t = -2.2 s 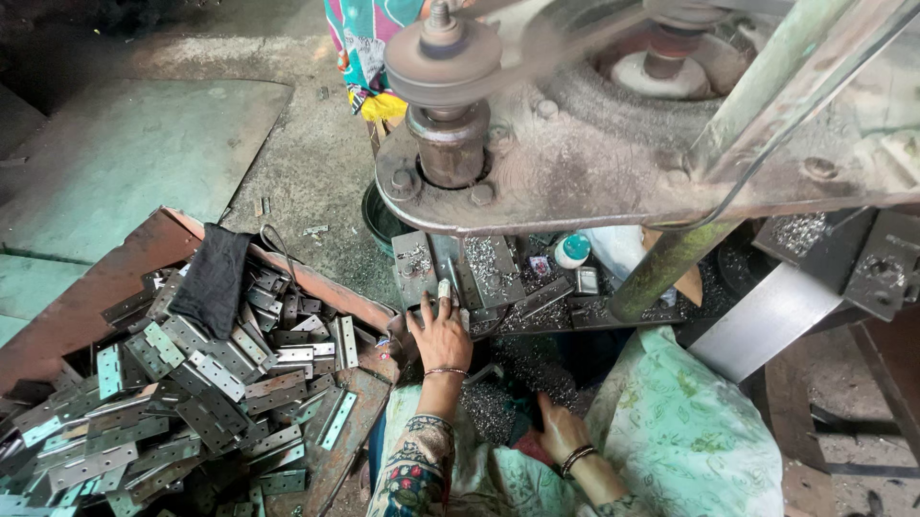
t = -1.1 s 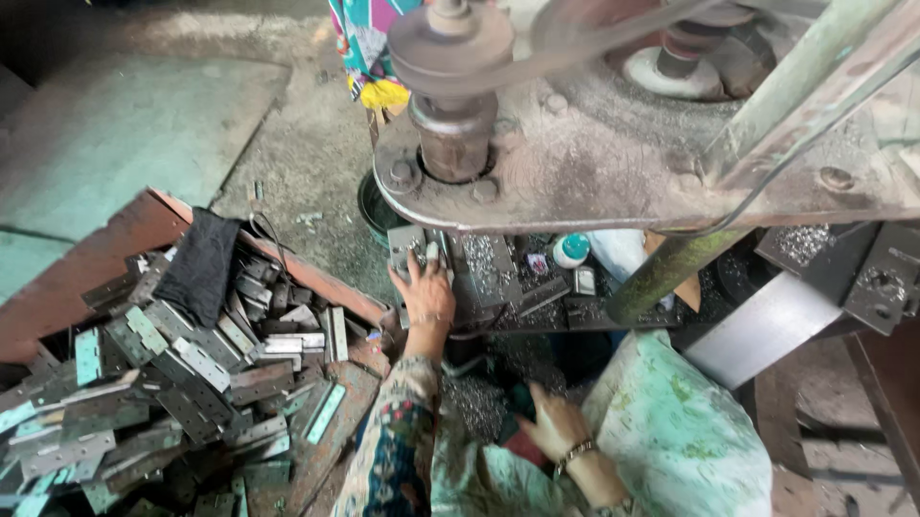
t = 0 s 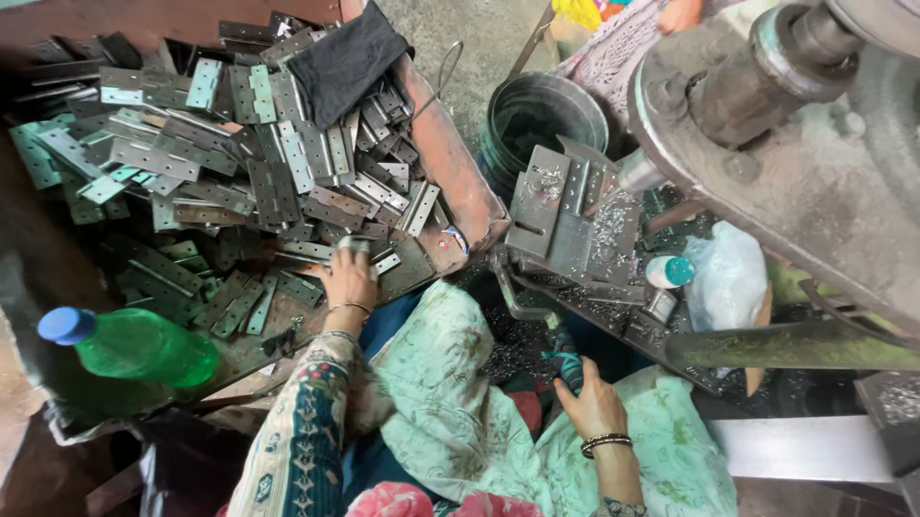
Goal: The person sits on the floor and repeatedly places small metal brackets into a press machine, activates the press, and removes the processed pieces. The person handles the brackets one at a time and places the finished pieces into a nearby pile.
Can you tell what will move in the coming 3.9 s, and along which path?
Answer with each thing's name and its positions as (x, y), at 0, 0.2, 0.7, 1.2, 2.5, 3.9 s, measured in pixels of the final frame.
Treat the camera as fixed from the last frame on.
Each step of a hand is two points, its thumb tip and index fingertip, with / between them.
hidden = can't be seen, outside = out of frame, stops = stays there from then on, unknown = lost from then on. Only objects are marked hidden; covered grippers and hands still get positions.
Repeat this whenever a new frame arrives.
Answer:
steel hinge: (586, 190) (586, 190) (586, 190) (586, 190) (595, 156) hidden
steel hinge: (349, 256) (357, 254) (407, 222) (569, 231) (572, 213) (582, 182)
left hand: (374, 269)/(364, 249) (369, 268)/(360, 250) (413, 254)/(395, 236) (555, 264)/(557, 249) (560, 261)/(563, 243) (568, 207)/(570, 198)

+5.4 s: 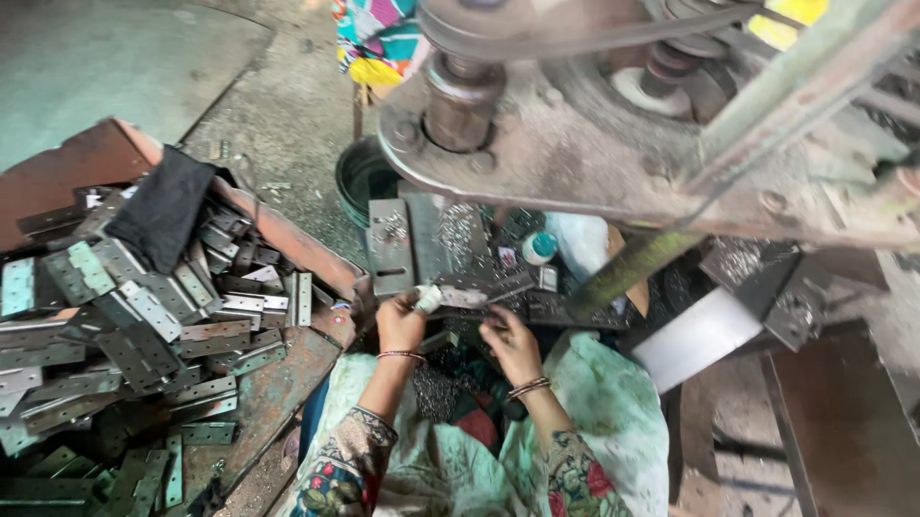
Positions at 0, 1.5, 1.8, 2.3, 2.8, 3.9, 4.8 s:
press lever with teal-wrapped grip: (503, 395) (473, 361) (480, 387) (478, 379) (475, 369) (486, 361) (489, 359)
steel hinge: (460, 297) (416, 262) (414, 259) (414, 243) (407, 225) stops
left hand: (434, 297)/(428, 290) (422, 295)/(416, 292) (420, 291)/(416, 287) (420, 276)/(418, 268) (411, 262)/(409, 253) (396, 306)/(393, 287) (171, 479)/(126, 467)
right hand: (483, 329)/(491, 310) (472, 382)/(481, 341) (473, 417)/(482, 367) (475, 403)/(485, 363) (467, 392)/(482, 355) (483, 381)/(491, 350) (487, 380)/(496, 347)

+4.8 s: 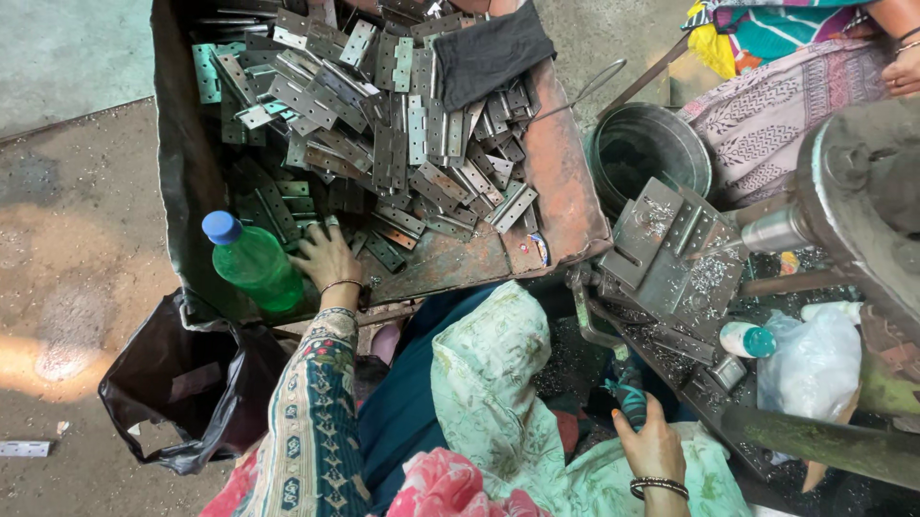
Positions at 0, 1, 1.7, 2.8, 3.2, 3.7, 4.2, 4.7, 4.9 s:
press lever with teal-wrapped grip: (630, 395) (620, 393) (628, 386) (601, 402) (598, 394) (605, 388) (618, 397) (612, 398) (617, 413)
steel hinge: (687, 230) (687, 230) (697, 217) (698, 183) hidden hidden hidden hidden hidden
steel hinge: (325, 244) (670, 275) (674, 264) (681, 226) (689, 225) (703, 211) (670, 255) (666, 308) (676, 319)
left hand: (343, 254)/(328, 221) (629, 309)/(644, 289) (633, 307)/(642, 287) (638, 276)/(637, 267) (660, 253)/(658, 244) (673, 240)/(671, 229) (638, 284)/(642, 266) (622, 326)/(640, 309) (628, 316)/(642, 301)
right hand: (614, 411)/(644, 391) (601, 401)/(634, 383) (607, 392)/(637, 397) (578, 405)/(617, 390) (581, 400)/(622, 383) (588, 393)/(629, 381) (598, 402)/(631, 390) (594, 398)/(628, 389) (648, 374)/(686, 361)

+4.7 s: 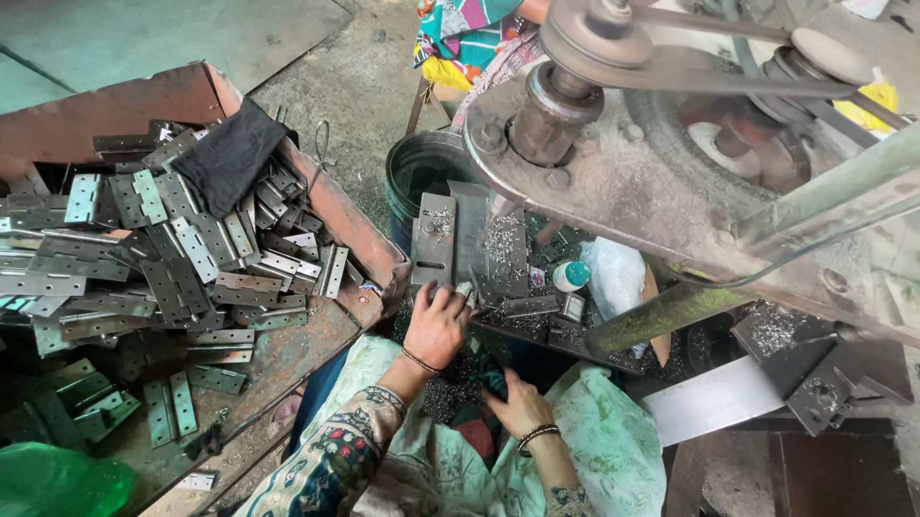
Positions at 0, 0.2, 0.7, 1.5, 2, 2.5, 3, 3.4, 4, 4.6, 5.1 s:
steel hinge: (471, 292) (484, 297) (471, 273) (472, 252) (471, 243) (470, 225) stops
steel hinge: (170, 406) (170, 406) (170, 406) (170, 406) (170, 406) (170, 406) (170, 406) (170, 406) (175, 403) (217, 369) (428, 278)
left hand: (461, 323)/(466, 303) (461, 313)/(465, 295) (455, 292)/(456, 266) (468, 292)/(466, 278) (464, 279)/(464, 269) (466, 258)/(463, 254) (470, 262)/(469, 254) (385, 337)/(376, 319) (190, 425)/(149, 405) (233, 376)/(188, 357) (438, 292)/(419, 261)
right hand: (484, 394)/(507, 369) (508, 349)/(528, 322) (485, 315)/(483, 286) (487, 405)/(502, 370) (482, 405)/(502, 375) (484, 406)/(504, 374) (485, 408)/(501, 379) (500, 397)/(513, 361) (501, 398)/(515, 364) (492, 396)/(508, 360) (489, 400)/(509, 361)

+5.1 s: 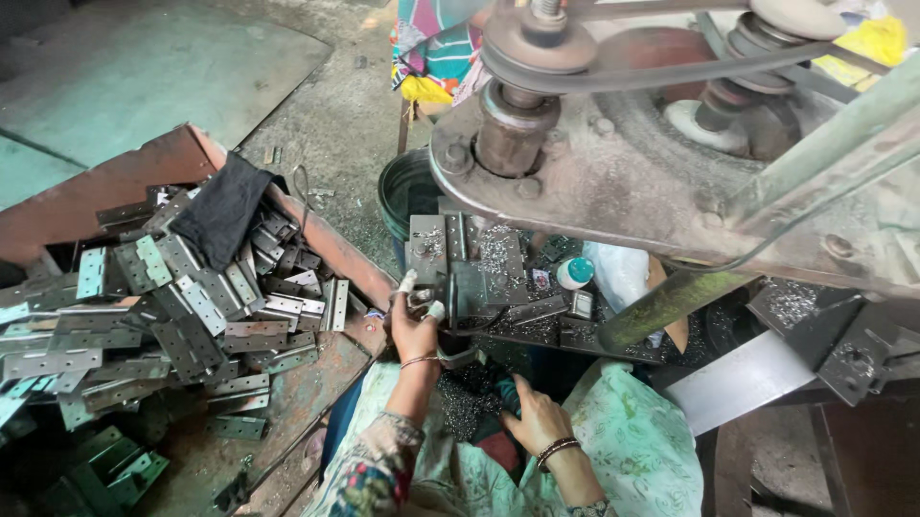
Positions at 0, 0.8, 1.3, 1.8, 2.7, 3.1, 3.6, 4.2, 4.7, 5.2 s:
press lever with teal-wrapped grip: (509, 393) (499, 407) (503, 407) (501, 408) (499, 401) (505, 400) (508, 409) (512, 408) (512, 408) (511, 417)
steel hinge: (461, 237) (461, 223) (456, 212) hidden hidden hidden hidden hidden hidden hidden
steel hinge: (423, 300) (461, 272) (460, 257) (461, 243) (463, 232) (457, 264) (474, 312) (501, 286) (464, 288) (462, 278)
left hand: (436, 311)/(413, 282) (466, 305)/(461, 301) (467, 285)/(463, 278) (459, 276)/(458, 266) (462, 257)/(460, 252) (462, 294)/(453, 283) (464, 353)/(465, 334) (440, 295)/(443, 265) (471, 322)/(461, 314) (463, 311)/(461, 292)
right hand: (502, 415)/(518, 372) (499, 425)/(517, 395) (496, 415)/(515, 392) (496, 418)/(517, 398) (501, 427)/(518, 396) (500, 419)/(516, 383) (500, 421)/(520, 393) (518, 307)/(524, 295) (489, 375)/(493, 337) (507, 435)/(522, 391)

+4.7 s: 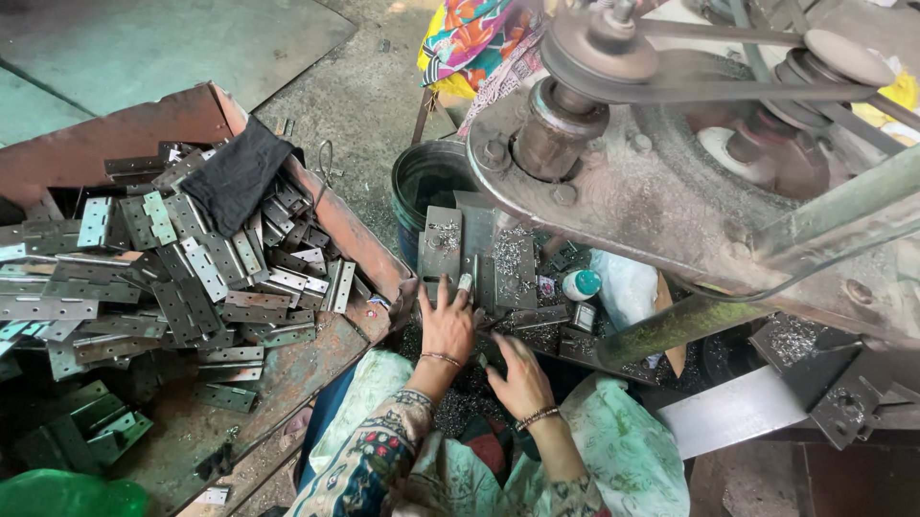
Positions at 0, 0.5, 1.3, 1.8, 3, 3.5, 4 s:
steel hinge: (473, 280) (472, 270) (474, 237) (479, 224) (477, 235) stops
steel hinge: (230, 363) (230, 363) (230, 363) (230, 363) (236, 361) (244, 374) (254, 380)
left hand: (477, 315)/(467, 306) (470, 303)/(469, 284) (467, 269)/(466, 256) (476, 252)/(475, 235) (257, 370)/(253, 355) (250, 387)/(247, 365) (244, 392)/(240, 369)
right hand: (490, 370)/(498, 333) (500, 431)/(519, 389) (490, 418)/(513, 384) (492, 418)/(514, 389) (505, 413)/(520, 384) stops

